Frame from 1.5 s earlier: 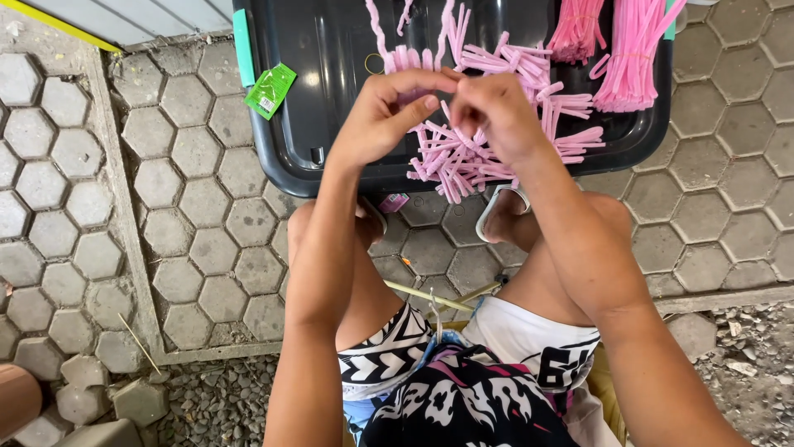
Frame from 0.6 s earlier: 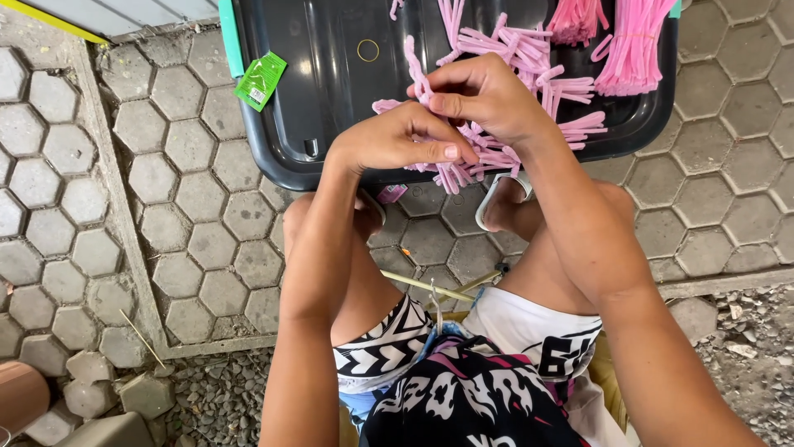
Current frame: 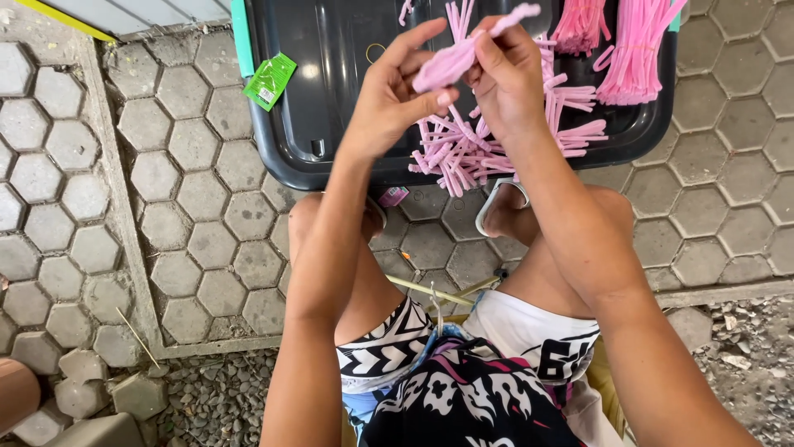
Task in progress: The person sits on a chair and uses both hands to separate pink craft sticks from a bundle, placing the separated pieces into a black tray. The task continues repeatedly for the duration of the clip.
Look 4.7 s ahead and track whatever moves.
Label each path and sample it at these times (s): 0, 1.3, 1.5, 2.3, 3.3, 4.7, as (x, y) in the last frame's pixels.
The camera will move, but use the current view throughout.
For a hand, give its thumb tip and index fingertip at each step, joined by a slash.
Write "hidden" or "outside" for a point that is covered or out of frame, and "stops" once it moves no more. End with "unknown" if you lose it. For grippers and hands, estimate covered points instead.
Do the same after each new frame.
pink pipe-cleaner petal with twisted stem: (452, 62) (419, 60) (418, 60) (416, 81) (416, 82) (417, 58)
left hand: (455, 98)/(442, 27) (432, 58)/(429, 49) (430, 57)/(426, 47) (435, 79)/(432, 72) (440, 83)/(436, 82) (435, 74)/(415, 34)
right hand: (480, 38)/(479, 31) (491, 49)/(501, 33) (487, 49)/(497, 29) (452, 79)/(451, 92) (439, 73)/(447, 78) (439, 89)/(430, 93)

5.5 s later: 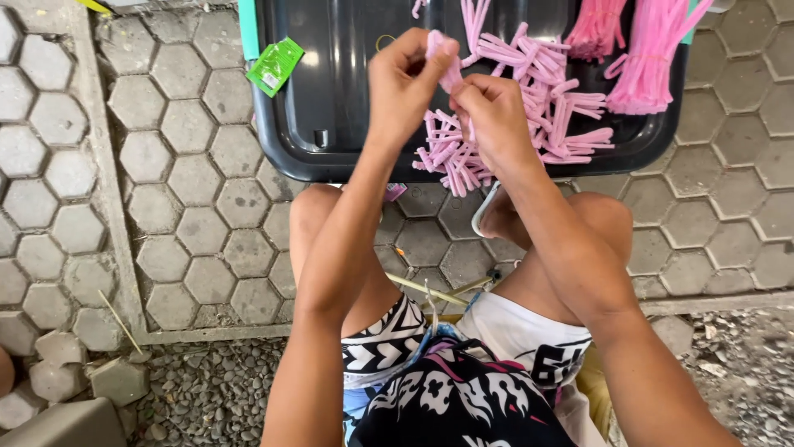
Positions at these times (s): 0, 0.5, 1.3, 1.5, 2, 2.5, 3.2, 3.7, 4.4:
pink pipe-cleaner petal with twisted stem: (445, 62) (464, 59) (454, 59) (457, 51) (444, 55) (440, 69) outside stops
pink pipe-cleaner bunch with two twisted ends: hidden hidden hidden hidden hidden hidden (479, 73) (492, 61) (480, 64)
left hand: (454, 43)/(448, 65) (452, 29)/(459, 34) (442, 25)/(432, 21) (445, 19)/(447, 42) (428, 18)/(428, 51) (427, 41)/(433, 59) (458, 81)/(455, 51) (474, 67)/(476, 37) (465, 65)/(476, 39)
right hand: (455, 94)/(453, 112) (466, 84)/(455, 102) (467, 80)/(467, 74) (468, 74)/(466, 68) (461, 73)/(460, 73) (456, 92)/(449, 89) (474, 65)/(478, 59) (503, 56)/(498, 49) (483, 55)/(484, 49)

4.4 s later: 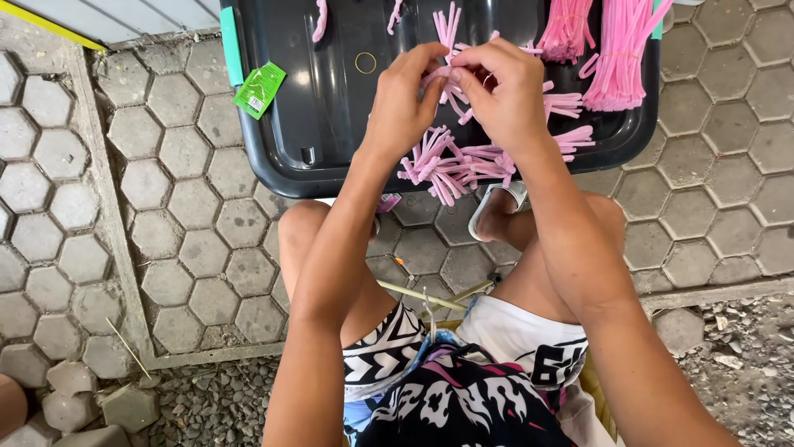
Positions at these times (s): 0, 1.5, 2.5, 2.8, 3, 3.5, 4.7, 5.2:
pink pipe-cleaner bunch with two twisted ends: (452, 77) (415, 58) (338, 39) (386, 43) (436, 61) (441, 60) (457, 62) (455, 68)
left hand: (439, 79)/(447, 54) (402, 65)/(401, 62) (345, 40)/(350, 41) (388, 60)/(394, 62) (434, 74)/(440, 87) (440, 79)/(452, 93) (435, 79)/(439, 77) (427, 64)/(422, 84)
right hand: (454, 68)/(453, 63) (410, 132)/(412, 118) (402, 156)/(401, 160) (506, 55)/(494, 64) (560, 19)/(552, 28) (441, 76)/(439, 81) (463, 67)/(465, 77) (452, 76)/(451, 84)

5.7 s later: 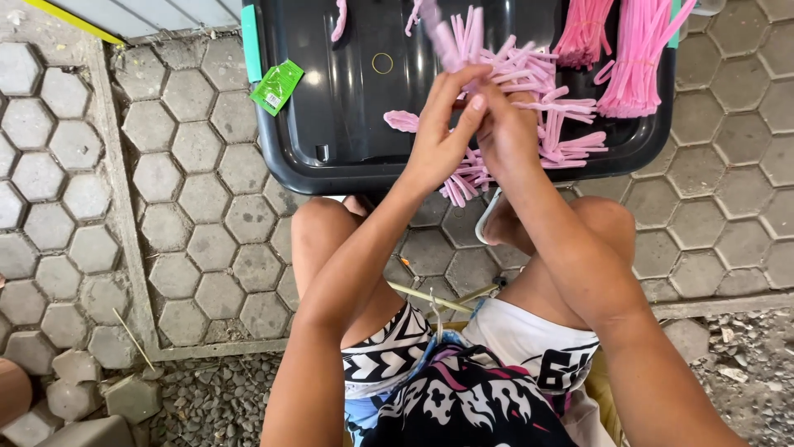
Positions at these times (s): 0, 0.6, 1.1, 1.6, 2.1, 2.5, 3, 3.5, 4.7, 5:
pink pipe-cleaner bunch with two twisted ends: (465, 65) (464, 81) (476, 86) (460, 104) (442, 70) (474, 57) (471, 64) (461, 83) (456, 105) (454, 106)
left hand: (480, 99)/(490, 71) (458, 88)/(476, 60) (481, 123)/(498, 107) (465, 146)/(484, 140) (455, 105)/(484, 83) (461, 85)/(475, 43) (426, 52)/(406, 23) (451, 75)/(484, 77) (476, 160)/(496, 152) (472, 173)/(496, 170)
right hand: (481, 81)/(479, 89) (465, 96)/(465, 100) (482, 70)/(488, 72) (459, 108)/(462, 116) (500, 56)/(480, 43) (472, 76)/(464, 83) (457, 95)/(450, 99) (439, 109)/(446, 135) (459, 96)/(471, 108) (452, 107)/(451, 106)

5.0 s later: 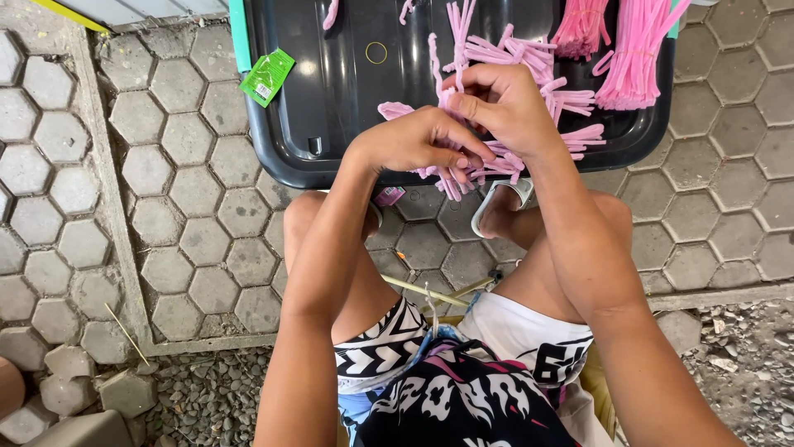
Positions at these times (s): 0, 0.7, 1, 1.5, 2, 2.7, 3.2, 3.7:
pink pipe-cleaner bunch with two twisted ends: (450, 97) (438, 58) (429, 59) (444, 82) (442, 73) (427, 58) (428, 71) (424, 60)
left hand: (469, 166)/(493, 163) (431, 56)/(454, 11) (440, 62)/(467, 23) (450, 68)/(468, 58) (458, 71)/(459, 61) (423, 44)/(444, 42) (394, 29)/(468, 48) (429, 49)/(465, 50)
right hand: (449, 98)/(448, 97) (469, 69)/(471, 49) (452, 82)/(450, 56) (458, 81)/(449, 73) (458, 81)/(469, 61) (458, 59)/(449, 56) (453, 79)/(451, 93) (429, 102)/(432, 113)

